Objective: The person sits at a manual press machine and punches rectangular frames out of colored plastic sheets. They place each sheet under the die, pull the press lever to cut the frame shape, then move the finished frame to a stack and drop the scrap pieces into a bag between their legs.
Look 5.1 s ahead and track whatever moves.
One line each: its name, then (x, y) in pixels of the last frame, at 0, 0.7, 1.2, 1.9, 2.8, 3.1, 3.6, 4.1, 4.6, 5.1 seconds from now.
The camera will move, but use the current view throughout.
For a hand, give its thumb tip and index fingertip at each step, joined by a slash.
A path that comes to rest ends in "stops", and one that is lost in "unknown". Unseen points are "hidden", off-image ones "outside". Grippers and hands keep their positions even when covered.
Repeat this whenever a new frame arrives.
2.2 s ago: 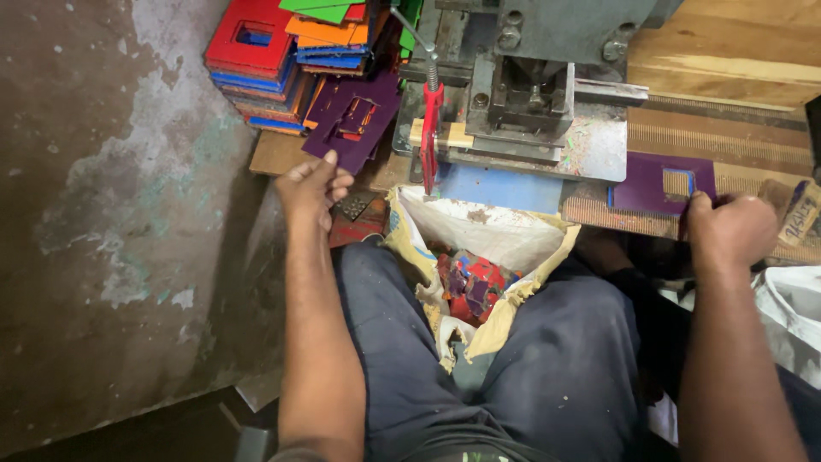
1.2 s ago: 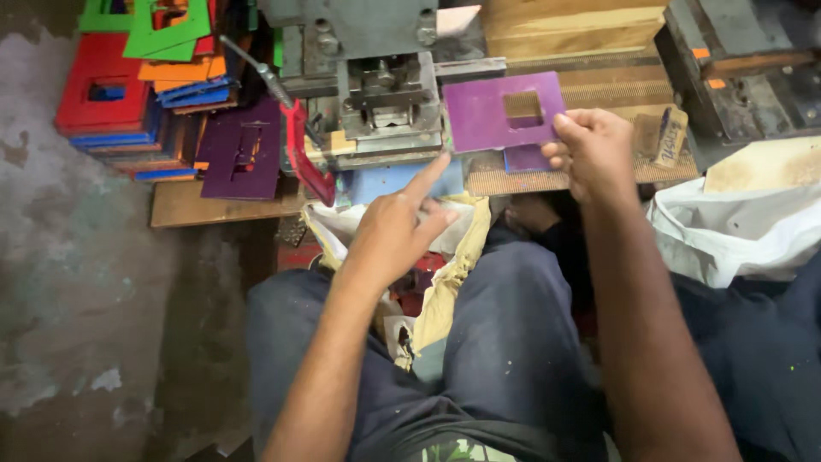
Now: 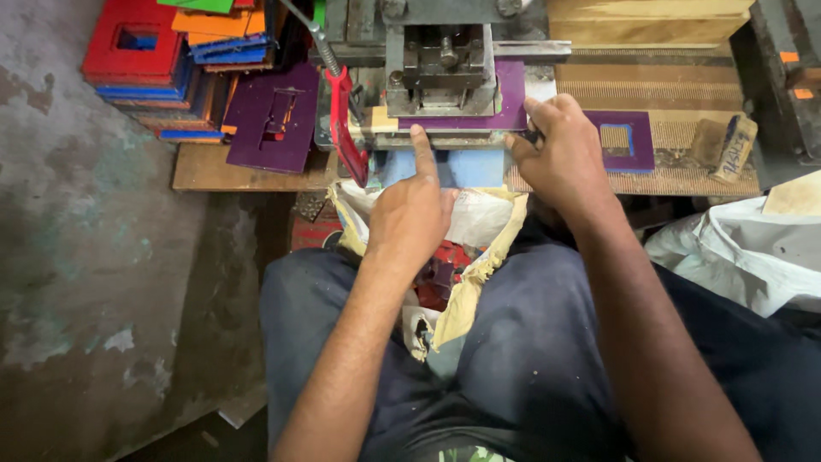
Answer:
purple plastic sheet: (462, 100) (462, 97) (460, 98) (465, 100) (525, 190) (489, 212) (312, 224) (256, 144) (272, 120) (272, 120)
purple plastic sheet: (613, 140) (613, 140) (613, 140) (613, 140) (613, 140) (613, 140) (610, 144) (623, 135) (629, 95) (554, 100)
left hand: (454, 195)/(404, 130) (444, 204)/(416, 149) (487, 317)/(507, 305) (425, 220)/(428, 209) (442, 212)/(450, 203) (425, 228)/(425, 229) (240, 234)/(246, 229) (240, 177)/(243, 185) (275, 171)/(281, 197) (500, 209)/(497, 139)
right hand: (508, 141)/(526, 102) (514, 136)/(531, 104) (522, 122)/(534, 101) (505, 98)/(506, 96) (576, 192)/(575, 171) (611, 165)/(610, 155) (642, 152)/(663, 160) (673, 133)/(679, 148) (696, 109)/(684, 122) (609, 109)/(596, 120)

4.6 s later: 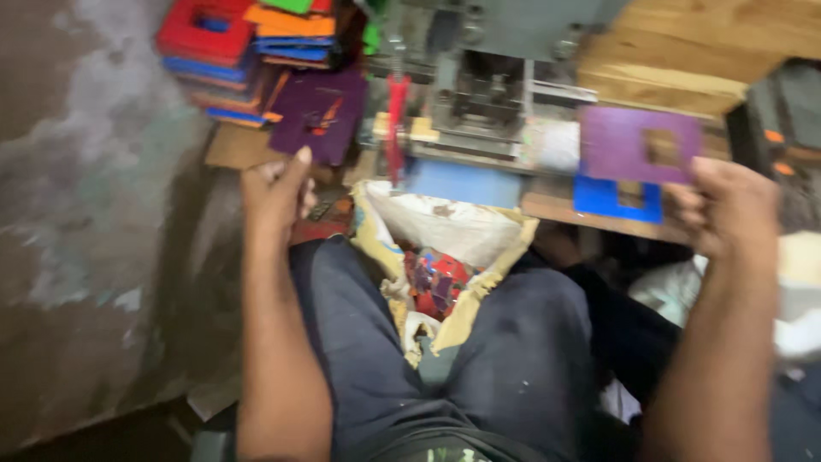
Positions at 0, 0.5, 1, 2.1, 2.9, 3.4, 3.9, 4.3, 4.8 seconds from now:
purple plastic sheet: (640, 145) (573, 139) (527, 124) (497, 124) (496, 124) (498, 123) (499, 122) (517, 164) (343, 159)
left hand: (319, 159)/(318, 184) (523, 224)/(529, 161) (498, 212)/(488, 146) (479, 207)/(456, 142) (451, 281)/(446, 270) (446, 271)/(435, 260) (460, 242)/(461, 228) (450, 206)/(461, 200) (291, 190)/(289, 184)
right hand: (696, 166)/(685, 176) (623, 154)/(610, 162) (571, 162)/(576, 137) (530, 175)/(554, 131) (556, 152)/(564, 135) (553, 145)/(560, 133) (537, 139)/(533, 135) (563, 181)/(559, 173) (649, 194)/(677, 194)

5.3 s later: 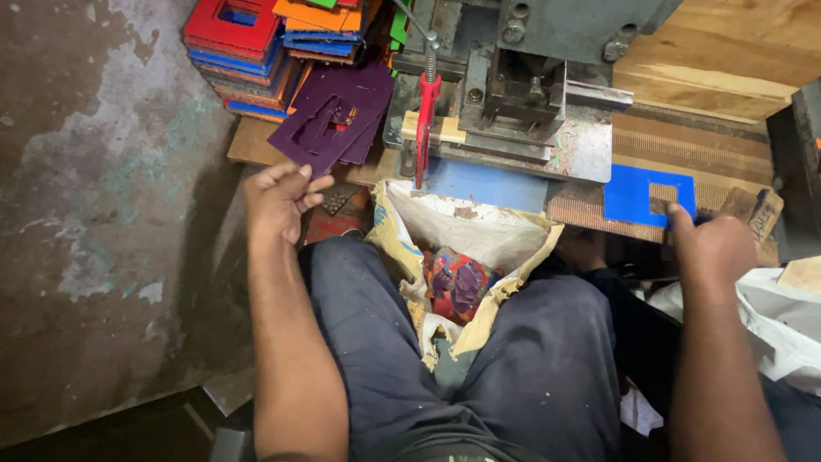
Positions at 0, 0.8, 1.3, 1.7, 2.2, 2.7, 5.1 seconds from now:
purple plastic sheet: (323, 124) (344, 108) stops
blue plastic sheet: (649, 196) (700, 165) (615, 140) (593, 129) (565, 128) (534, 124) (524, 124)
left hand: (305, 168)/(307, 166) (375, 180)/(370, 199) (554, 223)/(566, 157) (531, 218)/(529, 150) (517, 213)/(505, 145) (496, 205)/(471, 139) (493, 176)/(490, 161)
right hand: (670, 211)/(700, 226) (751, 194)/(756, 186) (660, 159)/(660, 148) (624, 172)/(635, 134) (600, 167)/(615, 140) (568, 160)/(587, 136) unknown

